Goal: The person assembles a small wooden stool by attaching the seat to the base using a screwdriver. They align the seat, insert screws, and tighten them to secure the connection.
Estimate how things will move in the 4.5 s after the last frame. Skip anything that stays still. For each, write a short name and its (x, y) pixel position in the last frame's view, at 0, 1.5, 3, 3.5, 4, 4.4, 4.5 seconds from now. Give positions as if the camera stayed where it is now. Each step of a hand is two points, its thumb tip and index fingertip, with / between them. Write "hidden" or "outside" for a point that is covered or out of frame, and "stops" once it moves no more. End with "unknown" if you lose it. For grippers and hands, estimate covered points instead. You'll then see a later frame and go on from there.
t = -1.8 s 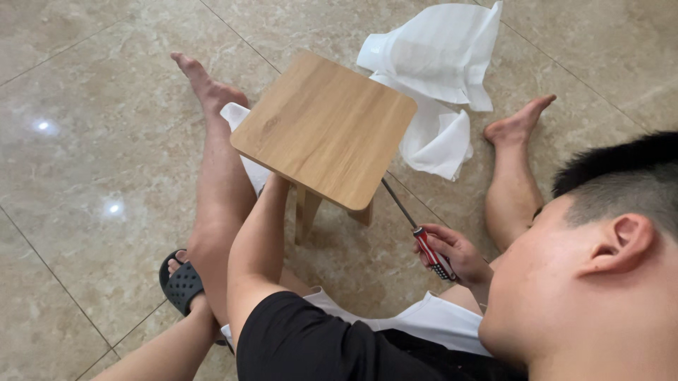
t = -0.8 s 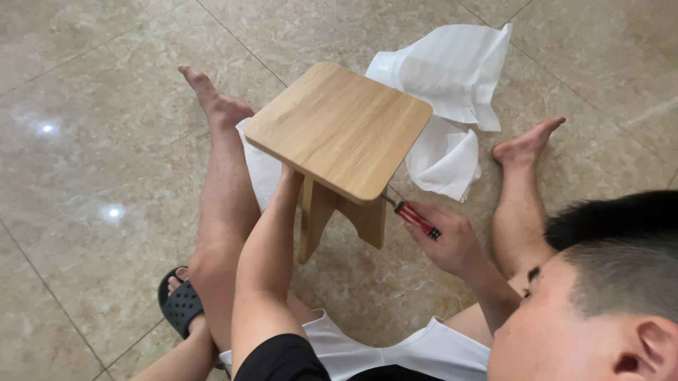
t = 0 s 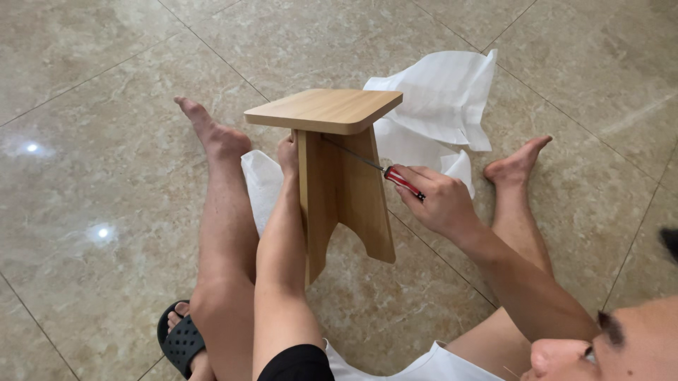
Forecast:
small wooden stool: (331, 159) (332, 157) (334, 159) (345, 173) (360, 182) stops
red-handled screwdriver: (388, 173) (392, 172) (399, 174) (489, 254) (445, 226) (438, 219) (438, 218)
left hand: (298, 126)/(300, 144) (299, 138)/(298, 144) (301, 145)/(302, 151) (300, 150)/(303, 142) (324, 156)/(328, 149) (322, 153)/(324, 144) (321, 153)/(324, 144)
right hand: (398, 187)/(396, 168) (404, 188)/(399, 172) (396, 181)/(422, 195) (490, 260)/(486, 262) (452, 240)/(452, 225) (443, 234)/(447, 217) (443, 234)/(448, 216)

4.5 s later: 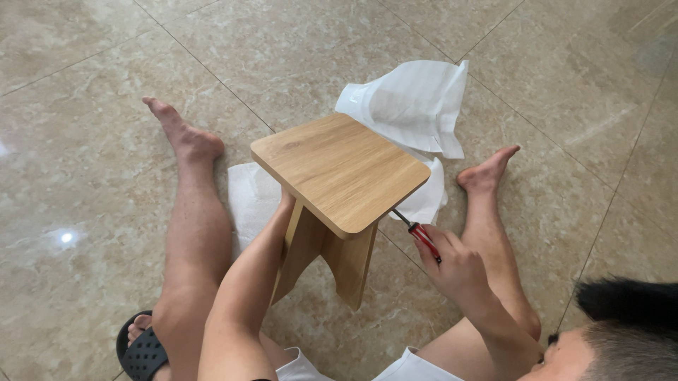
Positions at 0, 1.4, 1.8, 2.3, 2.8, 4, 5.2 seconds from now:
small wooden stool: (337, 188) (337, 194) (342, 193) (346, 196) (348, 199) (343, 218) (388, 202)
red-handled screwdriver: (414, 228) (418, 224) (419, 217) (425, 213) (428, 221) (445, 176) (511, 224)
left hand: (298, 159)/(300, 150) (307, 180)/(313, 170) (308, 182)/(316, 173) (309, 185)/(317, 177) (309, 185)/(319, 179) (318, 252)/(313, 239) (362, 164)/(371, 168)
right hand: (419, 244)/(425, 225) (421, 228)/(420, 240) (416, 223)/(421, 218) (419, 223)/(431, 221) (421, 226)/(429, 236) (444, 185)/(437, 195) (499, 231)/(491, 234)

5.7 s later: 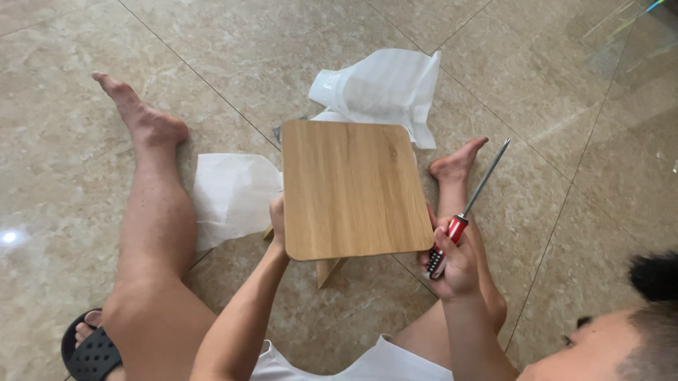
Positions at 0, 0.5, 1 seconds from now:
small wooden stool: (354, 193) (314, 211) (318, 219)
red-handled screwdriver: (460, 221) (437, 275) (385, 291)
left hand: (311, 197)/(313, 198) (277, 223)/(281, 219) (298, 250)/(292, 243)
right hand: (442, 229)/(444, 230) (440, 291)/(434, 273) (390, 314)/(382, 294)

